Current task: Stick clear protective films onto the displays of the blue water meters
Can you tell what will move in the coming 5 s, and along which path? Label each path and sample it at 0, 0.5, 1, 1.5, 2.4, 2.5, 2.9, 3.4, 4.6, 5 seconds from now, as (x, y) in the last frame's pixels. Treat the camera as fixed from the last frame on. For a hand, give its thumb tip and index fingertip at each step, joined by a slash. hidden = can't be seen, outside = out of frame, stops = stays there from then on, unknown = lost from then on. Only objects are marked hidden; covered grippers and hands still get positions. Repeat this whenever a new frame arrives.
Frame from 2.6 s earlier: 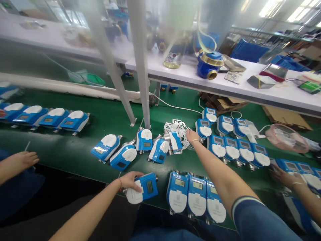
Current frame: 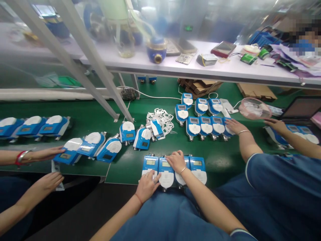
stack of protective films with white backing: hidden hidden hidden hidden (161, 196) (169, 202) (179, 198) (196, 194) (197, 191) (198, 193)
left hand: (158, 183)/(161, 174) (158, 183)/(159, 176) (158, 184)/(160, 176) (154, 183)/(162, 175) (166, 188)/(169, 183) (173, 194)/(176, 193) (180, 187)/(182, 183) (201, 187)/(192, 174) (201, 190)/(203, 178) (199, 190)/(207, 179)
right hand: (167, 162)/(167, 158) (164, 160)/(164, 156) (147, 160)/(147, 158) (164, 154)/(162, 155) (206, 152)/(202, 152) (212, 152)/(208, 155) (220, 193)/(218, 194) (202, 185)/(198, 183) (208, 188)/(207, 183) (209, 191)/(212, 186)

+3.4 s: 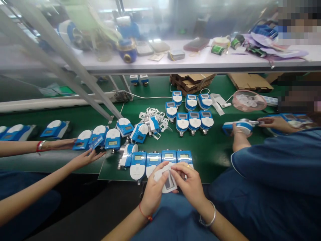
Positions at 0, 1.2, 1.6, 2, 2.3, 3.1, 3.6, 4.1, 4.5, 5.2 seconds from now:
stack of protective films with white backing: (166, 179) (159, 173) (158, 173) (158, 172) (158, 170) (153, 169) (147, 162) (134, 150) (138, 146) (159, 160)
white backing frame: hidden hidden hidden hidden hidden hidden (154, 170) (150, 172) (159, 137) (159, 137)
left hand: (169, 171)/(168, 163) (166, 174)/(170, 163) (162, 173)/(170, 162) (162, 171)/(170, 158) (162, 170)/(170, 157) (158, 168)/(166, 156) (154, 159)/(159, 160) (127, 142)/(137, 146) (147, 145)/(143, 143) (165, 160)/(163, 155)
right hand: (173, 171)/(170, 170) (168, 169)/(163, 163) (169, 172)/(163, 163) (168, 173)/(164, 162) (168, 169)/(162, 161) (163, 165)/(158, 161) (159, 166)/(155, 167) (155, 151)/(153, 154) (152, 130)/(155, 134) (178, 155)/(178, 161)

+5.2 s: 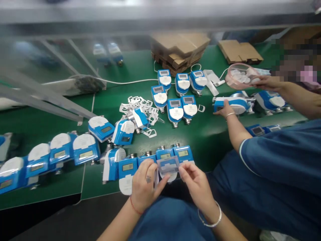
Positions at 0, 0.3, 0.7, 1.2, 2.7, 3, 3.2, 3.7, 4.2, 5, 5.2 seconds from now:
stack of protective films with white backing: (156, 177) (174, 174) (179, 166) (178, 168) stops
clear protective film: (168, 166) (203, 157) (199, 144) (188, 147) (181, 149) stops
left hand: (164, 173)/(160, 168) (175, 168)/(175, 165) (183, 161)/(180, 160) (177, 163)/(178, 162) stops
right hand: (182, 169)/(182, 174) (210, 162)/(209, 165) (203, 150)/(204, 154) (196, 152)/(197, 155) (189, 156)/(191, 159) (189, 155)/(191, 159) (189, 156)/(191, 159) (189, 156)/(191, 159) (189, 155)/(191, 158) (191, 155)/(189, 158) (190, 155)/(193, 160)

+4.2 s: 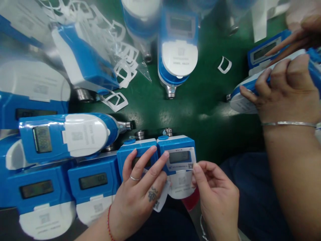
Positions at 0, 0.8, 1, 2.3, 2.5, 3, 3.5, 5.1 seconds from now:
blue water meter with white lid: (178, 167) (178, 167) (178, 167) (259, 95) hidden hidden hidden hidden
stack of protective films with white backing: (161, 196) (161, 197) (161, 197) outside outside hidden hidden hidden
clear protective film: (181, 159) (181, 157) (182, 158) (270, 67) (308, 54) (308, 54) (308, 54) hidden
right hand: (192, 165)/(193, 169) (195, 165)/(189, 168) (194, 163)/(198, 173) (248, 99)/(230, 102) outside/(190, 236) unknown

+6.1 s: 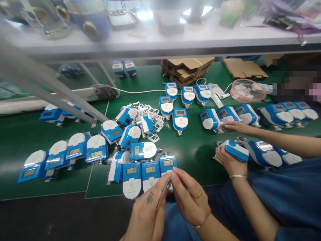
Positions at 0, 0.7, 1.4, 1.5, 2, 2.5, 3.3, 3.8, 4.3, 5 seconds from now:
stack of protective films with white backing: (165, 191) (159, 189) (158, 190) (157, 190) (159, 192) (153, 199) (156, 199) (154, 200) (153, 203) (152, 213)
left hand: (164, 194)/(173, 175) (160, 191)/(169, 172) (156, 194)/(166, 174) (156, 193)/(166, 174) (157, 195)/(166, 176) (159, 200)/(164, 182) (159, 199)/(162, 181) (157, 198)/(158, 180) (153, 200)/(156, 181) (152, 205)/(156, 184)
right hand: (178, 188)/(174, 177) (171, 183)/(165, 174) (174, 183)/(169, 176) (173, 183)/(168, 175) (176, 190)/(167, 180) (171, 188)/(165, 185) unknown

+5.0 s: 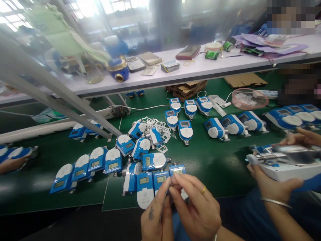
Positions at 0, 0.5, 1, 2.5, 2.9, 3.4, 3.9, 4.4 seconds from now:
stack of protective films with white backing: (166, 199) (168, 198) (170, 197) (156, 183) (139, 173) (160, 183) (169, 189) (166, 179)
clear protective film: hidden hidden hidden hidden hidden hidden (183, 184) (176, 168)
white backing frame: hidden hidden hidden (161, 189) (172, 147) stops
left hand: (165, 198)/(168, 180) (167, 199)/(170, 182) (168, 198)/(172, 180) (146, 174)/(158, 171) (125, 167)/(141, 163) (170, 196)/(162, 174) (178, 193)/(174, 182) (170, 175)/(167, 172)
right hand: (177, 188)/(172, 180) (179, 187)/(175, 187) (182, 185)/(177, 185) (167, 197)/(158, 194) (173, 148)/(174, 149) (160, 180)/(166, 186) (191, 184)/(191, 189) (181, 165)/(182, 170)

